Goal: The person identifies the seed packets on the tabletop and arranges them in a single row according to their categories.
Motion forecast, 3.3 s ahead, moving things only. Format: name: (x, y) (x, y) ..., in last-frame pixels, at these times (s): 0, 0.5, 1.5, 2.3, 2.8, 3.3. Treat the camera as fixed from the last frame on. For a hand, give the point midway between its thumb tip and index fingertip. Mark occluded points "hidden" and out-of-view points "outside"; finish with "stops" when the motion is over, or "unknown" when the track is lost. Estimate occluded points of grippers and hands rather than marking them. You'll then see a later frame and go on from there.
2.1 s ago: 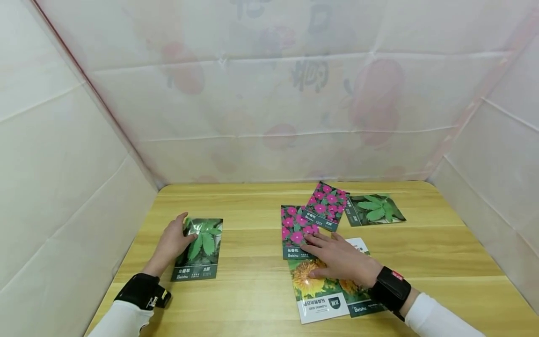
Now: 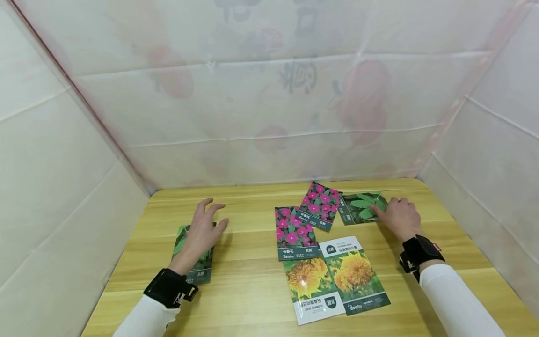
green leaf seed packet: (366, 207) (366, 207) (373, 206) (385, 197) (373, 192) (341, 202)
left hand: (220, 214) (219, 215) (215, 215) (215, 215) (219, 216) (233, 217)
right hand: (383, 210) (381, 219) (396, 205) (412, 186) (399, 179) (363, 184)

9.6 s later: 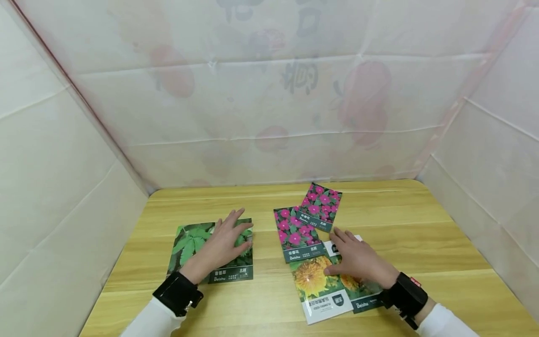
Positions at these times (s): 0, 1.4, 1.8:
pink flower seed packet: (298, 234) (314, 236) (314, 236)
yellow sunflower seed packet: (319, 286) (366, 266) (366, 266)
yellow sunflower seed packet: (359, 274) (390, 256) (390, 256)
right hand: (324, 255) (348, 219) (332, 208)

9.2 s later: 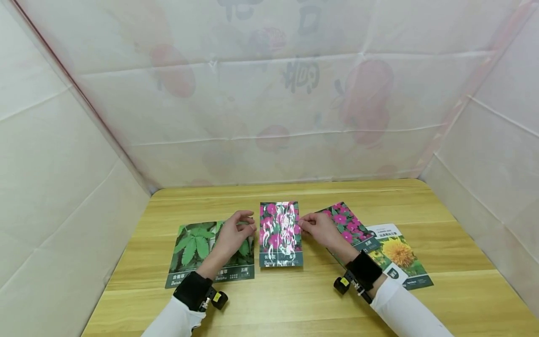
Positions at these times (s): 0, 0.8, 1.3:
pink flower seed packet: (280, 234) (277, 243) (277, 244)
left hand: (249, 222) (238, 217) (237, 217)
right hand: (296, 226) (291, 234) (293, 237)

